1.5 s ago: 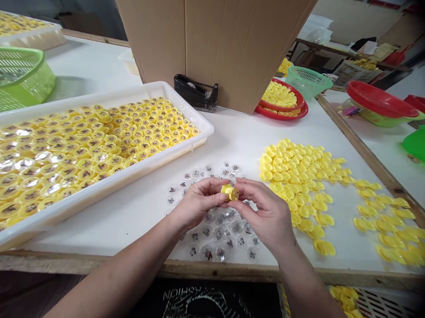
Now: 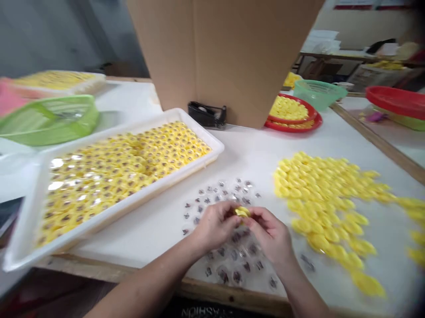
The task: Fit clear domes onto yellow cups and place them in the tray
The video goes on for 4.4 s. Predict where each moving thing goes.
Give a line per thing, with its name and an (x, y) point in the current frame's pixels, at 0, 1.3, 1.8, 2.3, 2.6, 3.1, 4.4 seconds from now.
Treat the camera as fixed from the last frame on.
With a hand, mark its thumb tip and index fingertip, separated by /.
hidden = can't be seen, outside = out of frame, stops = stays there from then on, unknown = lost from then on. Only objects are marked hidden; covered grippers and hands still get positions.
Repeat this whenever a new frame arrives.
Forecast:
yellow cup with clear dome: (242, 212) (131, 150) hidden hidden hidden hidden hidden
yellow cup: hidden hidden hidden (272, 210) (236, 219) (235, 210) (236, 210)
left hand: (243, 222)/(246, 216) (142, 151)/(141, 153) (194, 170)/(194, 163) (239, 207)/(243, 205) (236, 210)/(244, 211) (229, 203)/(239, 203) (234, 205)/(239, 203)
right hand: (246, 218)/(245, 215) (269, 209)/(270, 200) (299, 208)/(298, 205) (278, 214)/(275, 218) (264, 214)/(258, 215) (278, 207)/(277, 212) (267, 228)/(265, 230)

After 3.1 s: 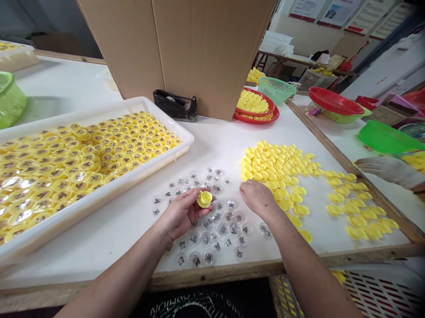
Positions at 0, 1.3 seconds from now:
right hand: (244, 190)/(243, 196) (233, 210)/(232, 212)

